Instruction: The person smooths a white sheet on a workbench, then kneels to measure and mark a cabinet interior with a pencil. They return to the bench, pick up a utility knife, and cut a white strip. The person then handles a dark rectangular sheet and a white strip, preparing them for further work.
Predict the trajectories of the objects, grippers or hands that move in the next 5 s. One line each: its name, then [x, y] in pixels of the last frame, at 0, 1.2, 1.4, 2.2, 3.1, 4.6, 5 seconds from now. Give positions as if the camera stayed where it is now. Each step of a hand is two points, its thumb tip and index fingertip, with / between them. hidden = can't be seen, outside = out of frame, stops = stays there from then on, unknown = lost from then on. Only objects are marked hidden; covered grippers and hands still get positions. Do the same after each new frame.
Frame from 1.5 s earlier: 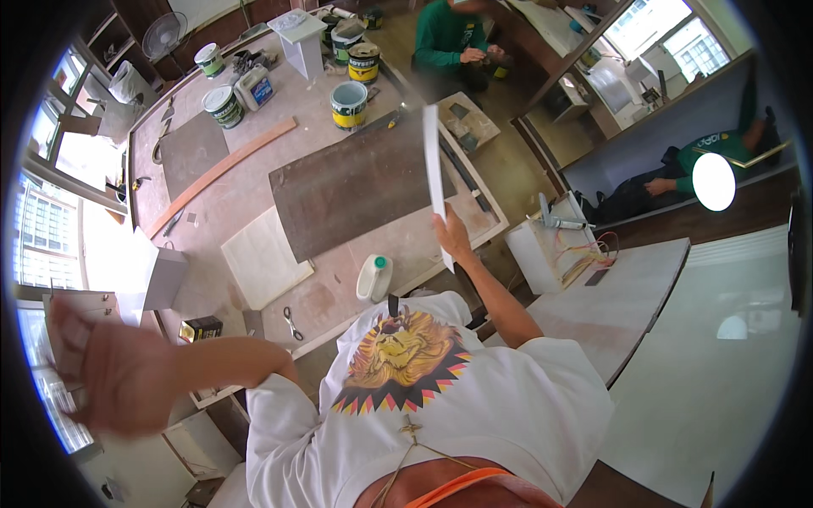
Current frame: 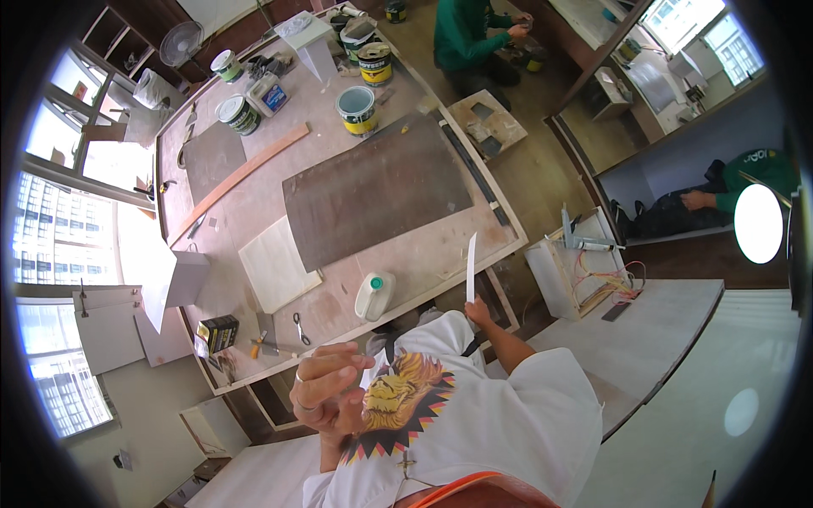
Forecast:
white laminate strip: [471, 271] [469, 255] [470, 255] [476, 247] [487, 255] [498, 257] [502, 271]
left hand: [361, 398]/[345, 370] [394, 345]/[388, 331] [402, 341]/[394, 327] [392, 289]/[384, 254] [449, 99]/[429, 78] [314, 40]/[286, 41] [326, 30]/[306, 26]
right hand: [467, 301]/[472, 298] [464, 279]/[465, 277] [464, 280]/[467, 279] [468, 278]/[469, 276] [474, 283]/[477, 281] [485, 285]/[485, 282] [488, 290]/[489, 286]

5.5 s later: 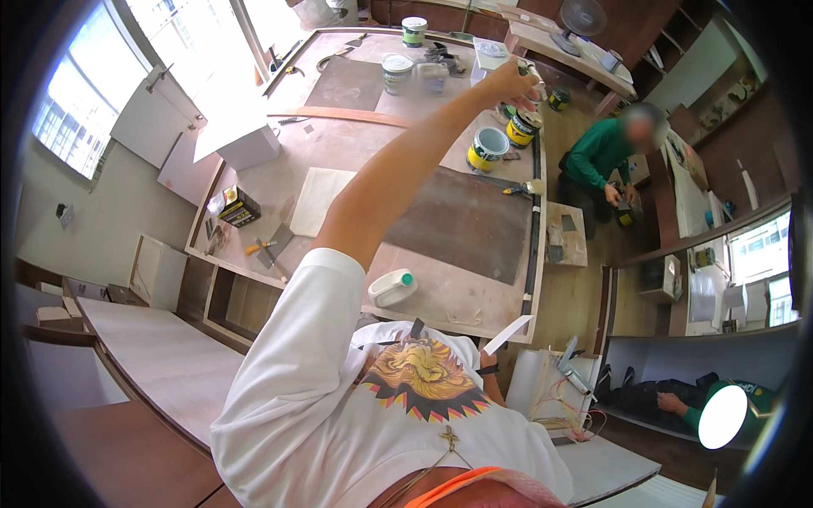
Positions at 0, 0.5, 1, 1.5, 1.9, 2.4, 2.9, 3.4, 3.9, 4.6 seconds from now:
white laminate strip: [506, 334] [496, 328] [489, 350] [503, 330] [500, 330] [504, 300] [514, 162] [523, 167] [605, 241] [521, 263]
left hand: [539, 82]/[509, 62] [548, 187]/[552, 164] [568, 157]/[558, 132] [511, 117]/[494, 88] [423, 261]/[416, 246] [350, 292]/[343, 283] [346, 291]/[340, 283] [336, 305]/[331, 301] [336, 295]/[333, 292] [344, 303]/[339, 299]
right hand: [483, 347]/[482, 346] [473, 344]/[472, 345] [467, 356]/[468, 355] [479, 343]/[479, 343] [476, 345]/[475, 346] [492, 305]/[497, 303] [510, 157]/[506, 155] [518, 161]/[515, 159] [601, 238]/[600, 235] [514, 266]/[514, 264]

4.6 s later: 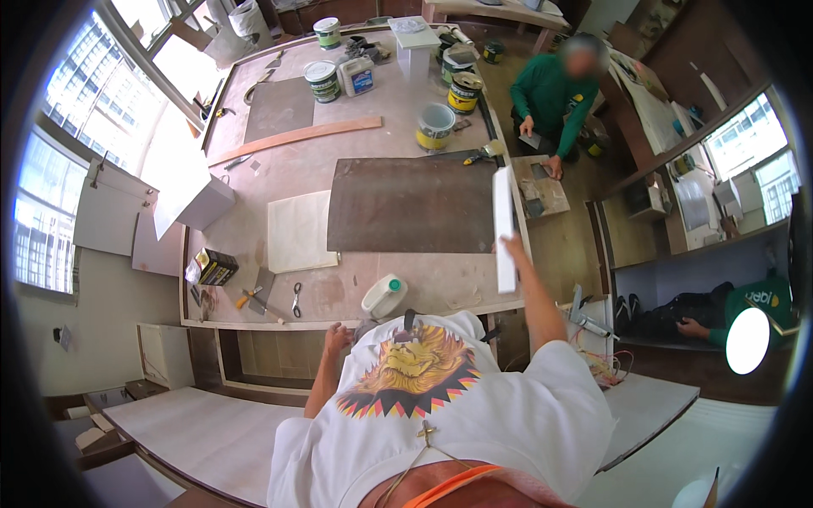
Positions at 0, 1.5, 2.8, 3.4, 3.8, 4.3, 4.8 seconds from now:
white laminate strip: [504, 231] [469, 284] [421, 233] [382, 229] [369, 229] [329, 228] [322, 229]
left hand: [344, 325]/[339, 322] [348, 321]/[347, 318] [410, 221]/[419, 224] [376, 212]/[382, 209] [361, 214]/[368, 211] [317, 210]/[325, 209] [313, 210]/[321, 211]
right hand: [498, 236]/[498, 234] [470, 312]/[473, 304] [418, 241]/[415, 232] [509, 180]/[501, 203] [409, 140]/[400, 142] [404, 82]/[425, 72] [553, 103]/[570, 107]

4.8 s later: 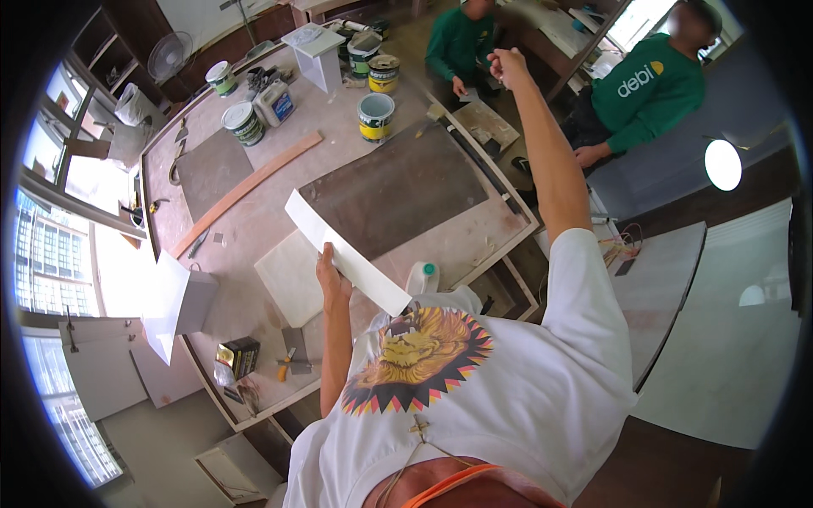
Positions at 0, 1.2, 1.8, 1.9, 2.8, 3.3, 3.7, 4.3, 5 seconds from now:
white laminate strip: [343, 257] [413, 186] [467, 198] [497, 179] [394, 177] [377, 165] [406, 204] [490, 260] [479, 257]
left hand: [326, 244]/[332, 241] [322, 254]/[323, 259] [327, 253]/[317, 249] [324, 252]/[315, 249] [322, 264]/[316, 252] [321, 278]/[312, 265] [326, 277]/[311, 267] [347, 256]/[339, 244] [325, 265]/[322, 255]
right hand: [492, 51]/[502, 49] [407, 178]/[405, 177] [468, 181]/[469, 182] [494, 159]/[495, 160] [372, 153]/[371, 152] [355, 139]/[358, 140] [384, 185]/[389, 182] [487, 240]/[492, 239] [473, 238]/[481, 235]

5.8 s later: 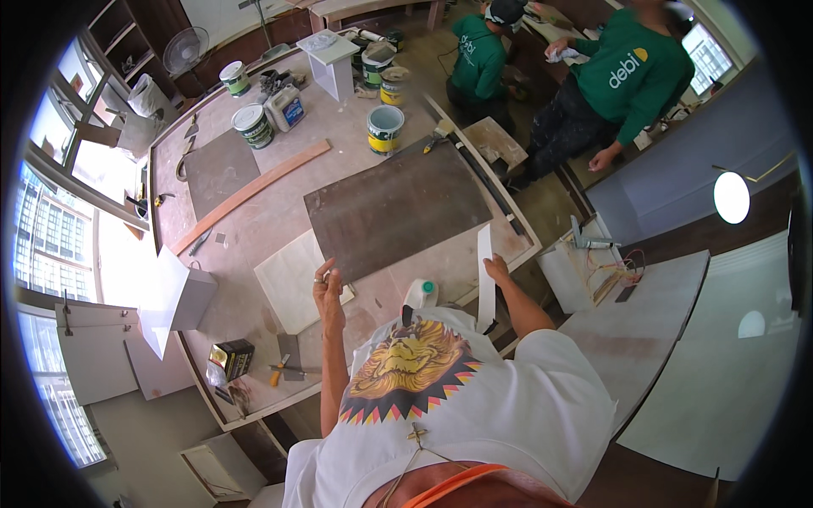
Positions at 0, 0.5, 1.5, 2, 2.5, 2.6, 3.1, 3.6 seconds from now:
white laminate strip: [486, 277] [431, 214] [382, 240] [363, 280] [362, 316] [318, 311] [374, 313] [430, 314]
left hand: [336, 270]/[333, 260] [344, 266]/[337, 256] [342, 268]/[338, 256] [356, 277]/[319, 270] [351, 306]/[318, 300] [354, 308]/[321, 303] [378, 323]/[337, 324] [415, 309]/[371, 307]
right hand: [481, 258]/[490, 253] [435, 222]/[438, 215] [395, 248]/[400, 244] [383, 286]/[377, 274] [420, 417]/[368, 371] outside outside [661, 410]/[672, 411]

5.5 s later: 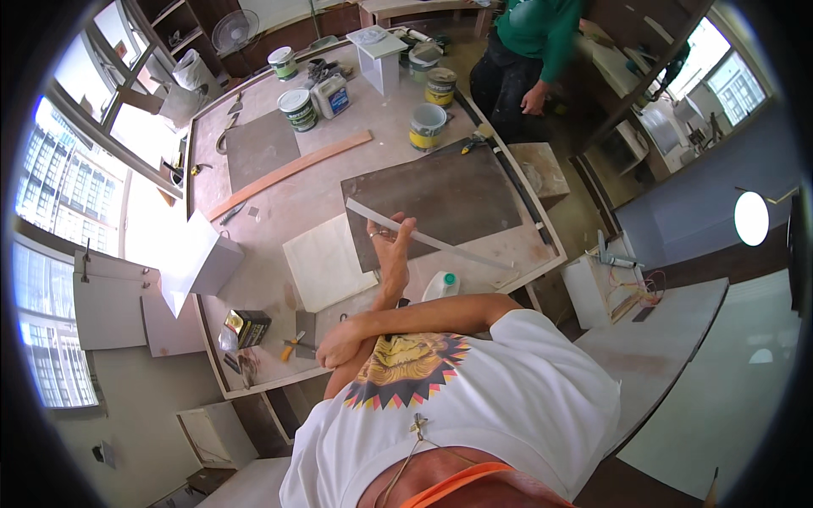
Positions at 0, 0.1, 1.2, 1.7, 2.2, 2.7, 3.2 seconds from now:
white laminate strip: [422, 237] [422, 238] [419, 237] [373, 259] [377, 255] [370, 267] [374, 255]
left hand: [409, 222]/[376, 212] [409, 223]/[376, 214] [401, 222]/[373, 213] [333, 248]/[316, 253] [357, 242]/[334, 243] [344, 255]/[323, 262] [340, 247]/[322, 252]
right hand: [334, 368]/[335, 370] [333, 368]/[334, 371] [322, 357]/[319, 356] [570, 251]/[579, 248] [519, 267]/[511, 279] [461, 280]/[457, 279] [455, 288]/[451, 288]

